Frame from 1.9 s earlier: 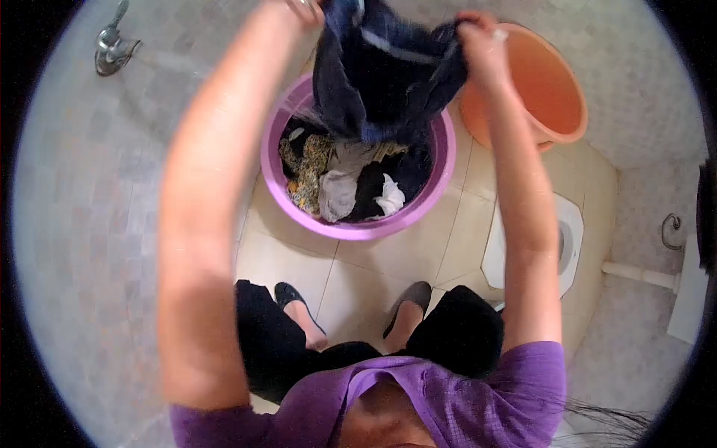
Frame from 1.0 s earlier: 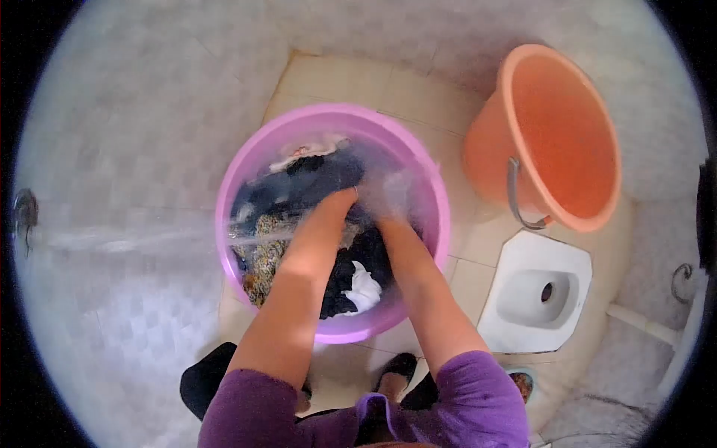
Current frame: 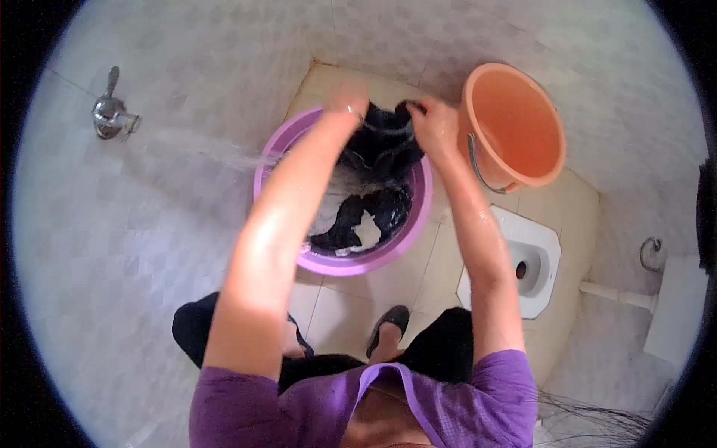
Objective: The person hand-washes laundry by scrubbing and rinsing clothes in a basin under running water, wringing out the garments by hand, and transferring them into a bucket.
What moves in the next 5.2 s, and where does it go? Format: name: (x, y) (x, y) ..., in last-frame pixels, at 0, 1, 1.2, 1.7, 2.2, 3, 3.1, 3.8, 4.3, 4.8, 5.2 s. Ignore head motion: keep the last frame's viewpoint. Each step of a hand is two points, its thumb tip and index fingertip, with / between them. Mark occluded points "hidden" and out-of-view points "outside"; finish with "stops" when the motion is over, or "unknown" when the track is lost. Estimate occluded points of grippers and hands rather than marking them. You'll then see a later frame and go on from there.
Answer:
navy blue shorts: (383, 140) (390, 98) (379, 99) (373, 171) (394, 218) (397, 213) (396, 218) (371, 229) (472, 188) (486, 125) hidden
left hand: (357, 90)/(354, 93) outside outside/(352, 3) (312, 166)/(358, 178) (344, 202)/(362, 198) (358, 209)/(351, 185) (372, 222)/(370, 203) (373, 286)/(371, 279) (435, 211)/(439, 183) (388, 196)/(388, 184) (367, 176)/(372, 175)
right hand: (410, 108)/(414, 107) (372, 174)/(431, 116) (407, 122)/(410, 107) (353, 161)/(360, 134) (422, 197)/(412, 190) (420, 189)/(406, 184) (385, 181)/(375, 175) (327, 205)/(338, 208) (463, 141)/(464, 138) (432, 138)/(428, 122) (389, 168)/(387, 163)

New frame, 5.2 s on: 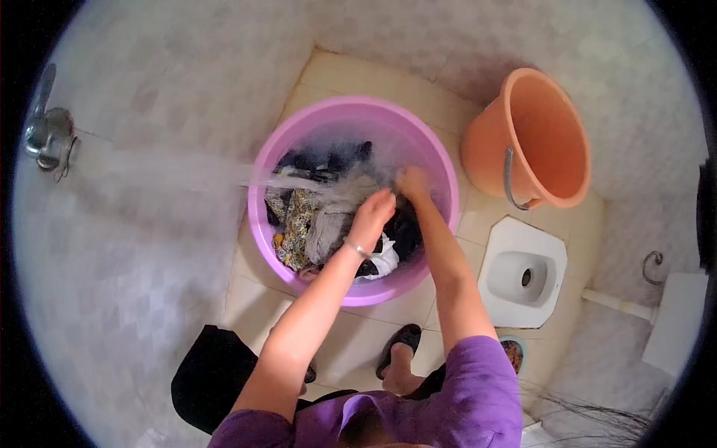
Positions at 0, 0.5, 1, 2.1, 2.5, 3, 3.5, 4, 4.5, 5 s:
small white patterned sock: hidden (379, 219) (374, 227) (390, 115) (394, 157) (394, 191) (423, 218) (410, 210) (415, 192) (467, 234)
left hand: (387, 194)/(390, 190) (360, 203)/(388, 186) (378, 196)/(400, 192) (377, 195)/(374, 184) (380, 196)/(383, 186) (384, 157)/(411, 167) (429, 216)/(451, 210) (410, 225)/(426, 217) (425, 209)/(412, 204) (440, 245)/(468, 258)
right hand: (403, 176)/(399, 170) (363, 223)/(373, 207) (374, 203)/(382, 207) (407, 110)/(408, 100) (405, 185)/(405, 182) (416, 226)/(410, 222) (431, 207)/(409, 189) (437, 184)/(428, 175) (408, 159)/(420, 159) (440, 310)/(437, 311)

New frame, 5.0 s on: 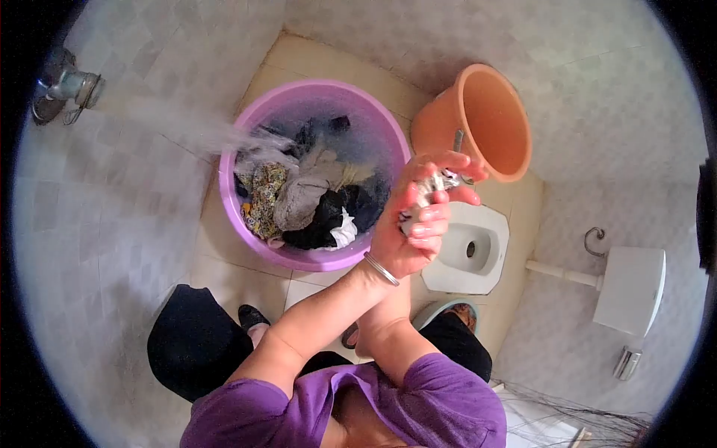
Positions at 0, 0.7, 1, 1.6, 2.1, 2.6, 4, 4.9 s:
small white patterned sock: (431, 193) (369, 189) (366, 183) hidden hidden hidden hidden hidden
grey garment: (303, 194) (303, 194) (303, 194) (303, 194) (330, 153) (306, 198) (358, 68) (304, 147)
metal tap lever: hidden hidden hidden hidden hidden hidden outside (101, 13)
left hand: (418, 193)/(441, 203) (382, 198)/(376, 195) (379, 187)/(368, 178) (299, 205)/(283, 189) (328, 155)/(333, 154) (361, 177)/(365, 170) outside (309, 193)/(315, 177)
right hand: (406, 266)/(404, 266) (349, 152)/(372, 161) (361, 143)/(369, 155) (355, 184)/(352, 169) (378, 157)/(377, 147) unknown

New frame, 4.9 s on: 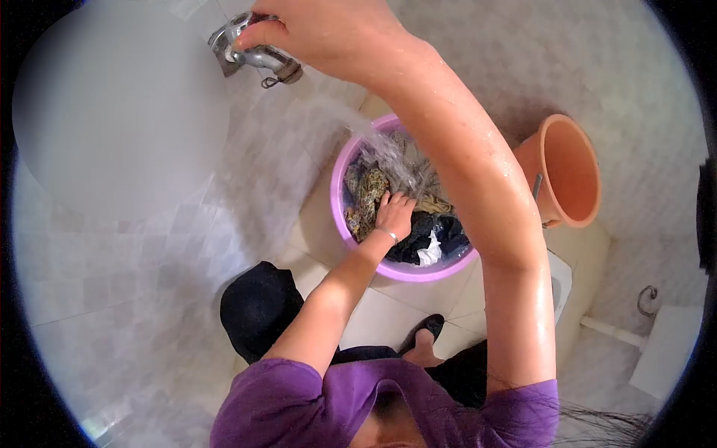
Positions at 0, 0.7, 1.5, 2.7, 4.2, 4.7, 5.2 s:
grey garment: (406, 174) (407, 163) (399, 189) (409, 170) (440, 202) (439, 180) (425, 187)
left hand: (405, 214)/(412, 201) (407, 184)/(403, 160) (377, 172)/(411, 168) (390, 193)/(404, 191) (410, 192)/(414, 189) (415, 194)/(404, 170) (416, 204)/(403, 187)
right hand: (252, 28)/(273, 21) (430, 187)/(441, 172) (380, 236)/(375, 233) (386, 195)/(397, 208) (391, 183)/(400, 184) (411, 165)/(416, 149) (412, 163)/(415, 153)

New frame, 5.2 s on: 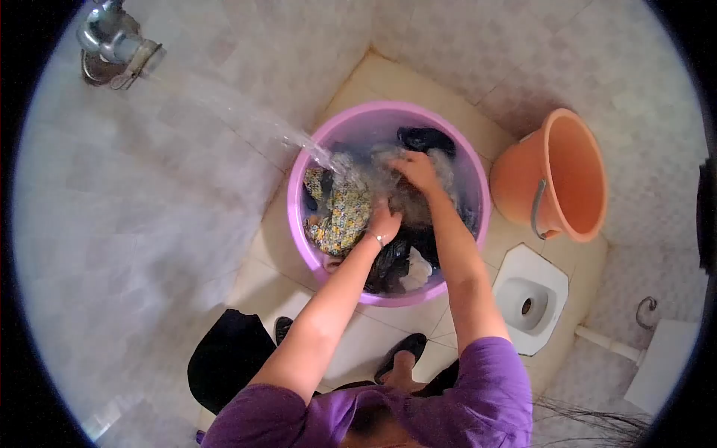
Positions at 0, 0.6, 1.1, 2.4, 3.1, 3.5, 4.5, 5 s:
grey garment: (410, 190) (439, 177) (470, 145) hidden (378, 184) (375, 192) (427, 158) (360, 180)
left hand: (398, 211)/(383, 191) (416, 159)/(400, 124) (395, 182)/(385, 175) unknown
right hand: (395, 163)/(399, 151) (444, 130)/(438, 125) (556, 86)/(545, 79) unknown

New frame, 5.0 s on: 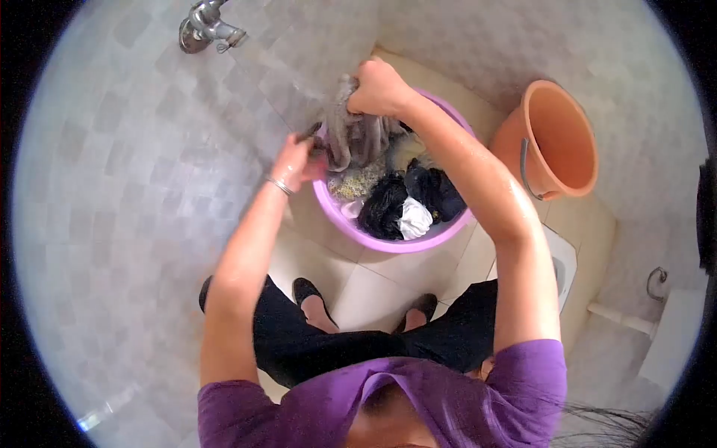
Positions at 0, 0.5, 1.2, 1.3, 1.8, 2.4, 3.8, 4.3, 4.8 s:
grey garment: (353, 132) (342, 179) (345, 124) (342, 130) (347, 134) (343, 125) (389, 180) (392, 203) (577, 123)
left hand: (311, 133)/(314, 134) (363, 157)/(367, 134) (307, 129)/(328, 114) (300, 135)/(327, 120) (366, 150)/(357, 132) (323, 112)/(343, 114) (405, 224)/(406, 213) (415, 240)/(416, 233) (441, 126)/(431, 127)
right hand: (357, 96)/(367, 88) (349, 208)/(332, 186) (381, 119)/(360, 108) (376, 108)/(357, 100) (335, 105)/(342, 97) (339, 119)/(345, 105) (359, 167)/(374, 177) (365, 183)/(379, 190) (609, 115)/(602, 121)

